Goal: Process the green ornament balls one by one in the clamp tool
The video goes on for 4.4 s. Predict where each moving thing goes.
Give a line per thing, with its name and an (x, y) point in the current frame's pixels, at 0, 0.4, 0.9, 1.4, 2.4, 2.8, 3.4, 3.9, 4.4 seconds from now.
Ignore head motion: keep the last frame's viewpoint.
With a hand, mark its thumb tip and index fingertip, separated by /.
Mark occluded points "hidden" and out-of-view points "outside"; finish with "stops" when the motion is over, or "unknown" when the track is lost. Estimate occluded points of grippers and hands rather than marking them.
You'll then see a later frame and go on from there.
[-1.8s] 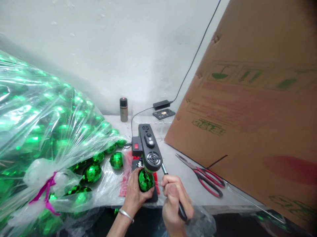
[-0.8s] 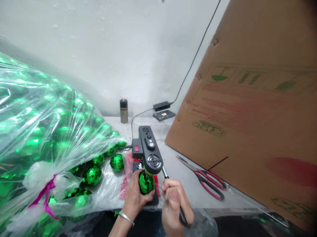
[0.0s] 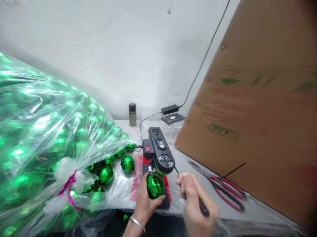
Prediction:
green faceted ornament ball: (128, 164) (128, 164) (127, 172) (141, 182) (155, 184) stops
black clamp tool lever: (195, 196) (189, 201) (193, 197) (194, 194) (192, 198) (190, 203) (189, 203) (190, 201) (189, 200)
left hand: (159, 197)/(147, 175) (128, 189)/(130, 174) (132, 174)/(121, 162) (138, 181)/(134, 173) (159, 192)/(148, 173) (158, 193)/(148, 173) (159, 191)/(149, 173) (161, 195)/(150, 173) (160, 194)/(150, 173)
right hand: (184, 179)/(178, 195) (182, 183)/(175, 194) (184, 178)/(178, 194) (185, 177)/(181, 194) (184, 184)/(177, 194) (182, 188)/(174, 200) (183, 189)/(174, 201) (181, 188)/(176, 199) (182, 186)/(177, 203)

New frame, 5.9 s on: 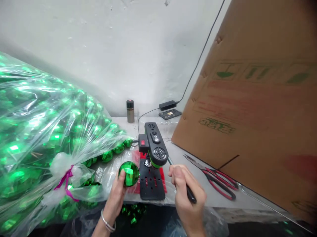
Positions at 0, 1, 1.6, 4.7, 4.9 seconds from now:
green faceted ornament ball: hidden hidden hidden (118, 166) (128, 176)
right hand: (176, 169)/(170, 182) (176, 175)/(169, 184) (176, 179)/(169, 192) (175, 175)/(167, 184) (177, 172)/(169, 183)

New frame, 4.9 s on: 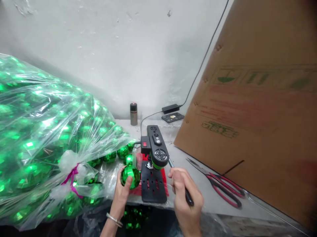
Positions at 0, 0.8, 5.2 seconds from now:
green faceted ornament ball: (130, 177) (152, 179) hidden
green faceted ornament ball: (130, 161) (130, 161) (155, 175)
left hand: (130, 172)/(125, 166) (155, 184)/(147, 168) (151, 182)/(140, 170)

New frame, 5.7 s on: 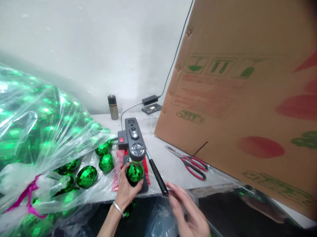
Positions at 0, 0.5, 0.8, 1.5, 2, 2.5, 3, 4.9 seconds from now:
black clamp tool lever: (158, 177) (158, 177) (159, 181) (159, 184) (159, 184) (159, 184) (158, 185) (159, 175)
right hand: (169, 198)/(165, 187) (158, 178)/(154, 160) (152, 176)/(146, 182) (154, 175)/(149, 189) (155, 177)/(148, 190) (155, 177)/(149, 190) (154, 179)/(147, 191) (152, 161)/(151, 181)

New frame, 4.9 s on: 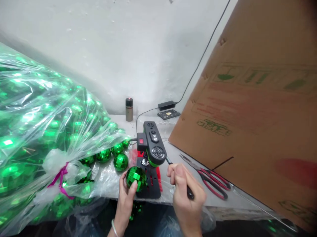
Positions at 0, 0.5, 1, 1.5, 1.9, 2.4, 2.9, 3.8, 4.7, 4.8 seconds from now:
green faceted ornament ball: hidden (145, 174) (149, 178) (150, 178) (150, 178) (149, 178) (150, 178) (151, 178) hidden hidden
black clamp tool lever: (183, 182) (183, 184) (183, 184) (180, 192) (180, 193) (180, 193) (179, 193) (170, 193) (179, 188) (179, 188)
right hand: (176, 167)/(173, 187) (175, 171)/(171, 187) (176, 172)/(171, 187) (175, 183)/(168, 196) (176, 185)/(168, 196) (175, 185)/(167, 196) (174, 185)/(167, 196) (170, 190)/(161, 198) (175, 176)/(170, 193) (176, 176)/(170, 193)

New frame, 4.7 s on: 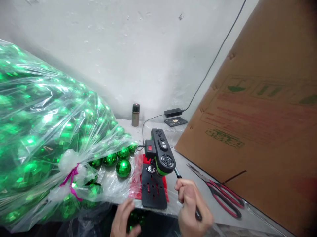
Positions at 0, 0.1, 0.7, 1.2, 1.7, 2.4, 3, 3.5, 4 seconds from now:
green faceted ornament ball: (123, 169) (123, 169) (138, 185) (149, 183) (153, 185) (155, 186) stops
left hand: (131, 206)/(131, 193) (129, 185)/(125, 174) (132, 180)/(136, 177) (153, 188)/(141, 173) (156, 191)/(147, 174) (158, 194)/(150, 174) stops
right hand: (186, 187)/(181, 204) (187, 186)/(180, 203) (188, 180)/(182, 198) (188, 182)/(181, 197) (187, 183)/(181, 197) (185, 192)/(178, 206) stops

